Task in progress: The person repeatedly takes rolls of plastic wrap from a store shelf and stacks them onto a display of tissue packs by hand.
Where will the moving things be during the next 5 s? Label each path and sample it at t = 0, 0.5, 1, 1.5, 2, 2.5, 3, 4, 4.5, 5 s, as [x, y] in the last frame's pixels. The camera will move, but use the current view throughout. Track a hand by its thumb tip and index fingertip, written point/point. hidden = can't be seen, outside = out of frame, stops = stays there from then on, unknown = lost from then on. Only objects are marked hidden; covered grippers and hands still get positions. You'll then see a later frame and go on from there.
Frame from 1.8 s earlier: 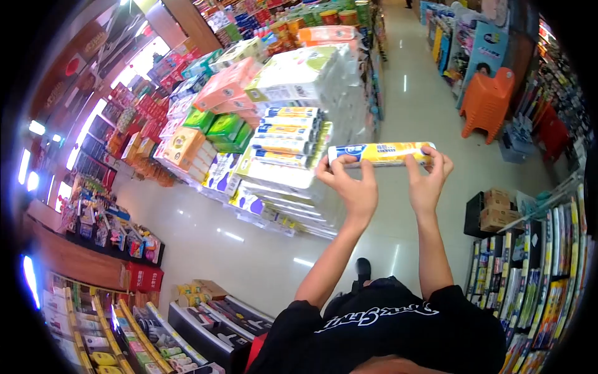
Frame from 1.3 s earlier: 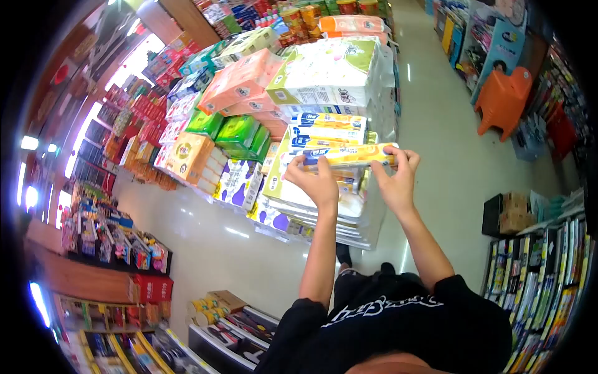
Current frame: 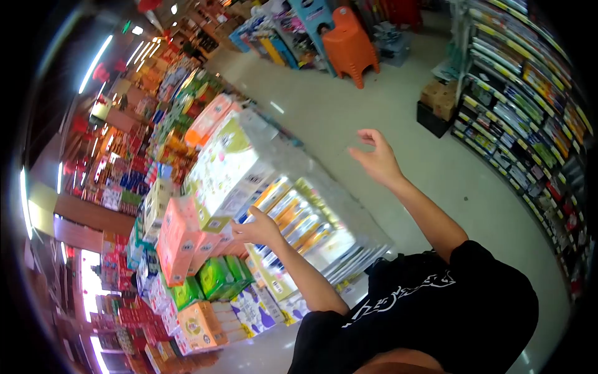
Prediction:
yellow and blue plastic wrap roll: hidden [372, 206] hidden hidden hidden hidden hidden [521, 99] [373, 172] [275, 219]
left hand: [254, 206]/[232, 220] [496, 114]/[475, 97] [553, 133]/[546, 121] unknown
right hand: [352, 150]/[360, 132] [556, 152]/[562, 150] [579, 155]/[584, 157] unknown

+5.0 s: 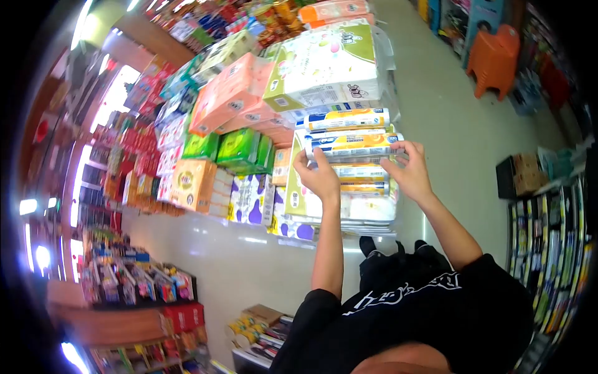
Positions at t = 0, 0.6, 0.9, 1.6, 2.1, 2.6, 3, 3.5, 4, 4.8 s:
left hand: [317, 151]/[305, 151] [323, 138]/[293, 130] [465, 193]/[452, 168] [527, 334]/[536, 317] unknown
right hand: [385, 163]/[394, 147] [407, 163]/[420, 150] [491, 257]/[504, 235] [528, 350]/[535, 345] unknown

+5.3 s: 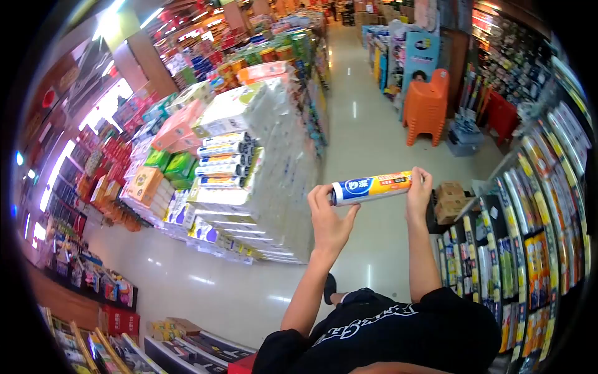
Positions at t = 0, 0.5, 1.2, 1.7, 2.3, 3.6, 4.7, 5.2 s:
orange, white and blue plastic wrap roll: [372, 187] [240, 172] [214, 158] [216, 158] [378, 230] hidden hidden hidden
left hand: [355, 206]/[332, 183] [225, 184]/[205, 180] [200, 165]/[193, 160] [201, 166]/[197, 162] [346, 219]/[343, 186] [552, 319]/[563, 297] [554, 296]/[564, 281] [441, 271]/[441, 252]
right hand: [416, 169]/[416, 168] [271, 162]/[279, 157] [232, 160]/[241, 156] [224, 163]/[236, 156] [379, 260]/[414, 269] unknown

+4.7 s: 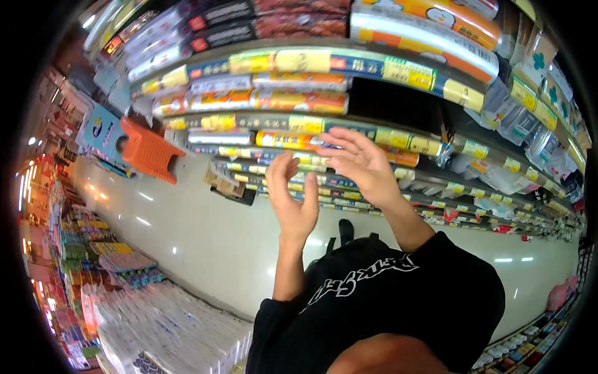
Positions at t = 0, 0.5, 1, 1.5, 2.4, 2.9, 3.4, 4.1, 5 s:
yellow and blue plastic wrap roll: outside outside outside outside outside outside outside [369, 264] hidden
left hand: [308, 175]/[291, 153] [206, 336]/[191, 331] outside outside outside outside outside [314, 267]/[296, 242] [375, 119]/[367, 98]
right hand: [335, 161]/[331, 131] [209, 358]/[192, 333] outside outside outside outside outside [396, 293]/[431, 278] [439, 129]/[456, 117]

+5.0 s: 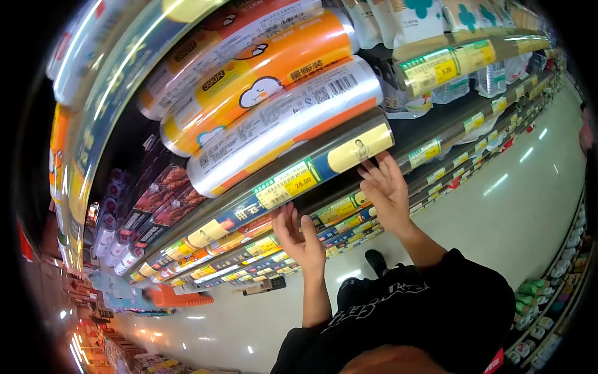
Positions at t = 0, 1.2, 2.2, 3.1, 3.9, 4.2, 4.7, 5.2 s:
yellow and blue plastic wrap roll: outside outside outside outside outside outside [380, 338] [348, 245]
left hand: [303, 218]/[282, 206] outside outside outside outside outside [359, 344]/[339, 330] [315, 260]/[282, 249]
right hand: [365, 184]/[377, 148] outside outside outside outside outside [405, 347]/[419, 326] [391, 258]/[409, 223]

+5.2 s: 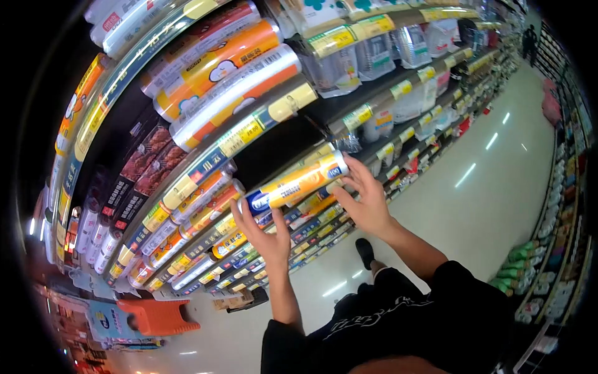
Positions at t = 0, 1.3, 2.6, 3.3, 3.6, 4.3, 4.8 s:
left hand: [273, 211]/[243, 199] [277, 150]/[270, 150] outside outside outside unknown
right hand: [337, 190]/[345, 157] [283, 155]/[283, 142] outside outside outside outside outside

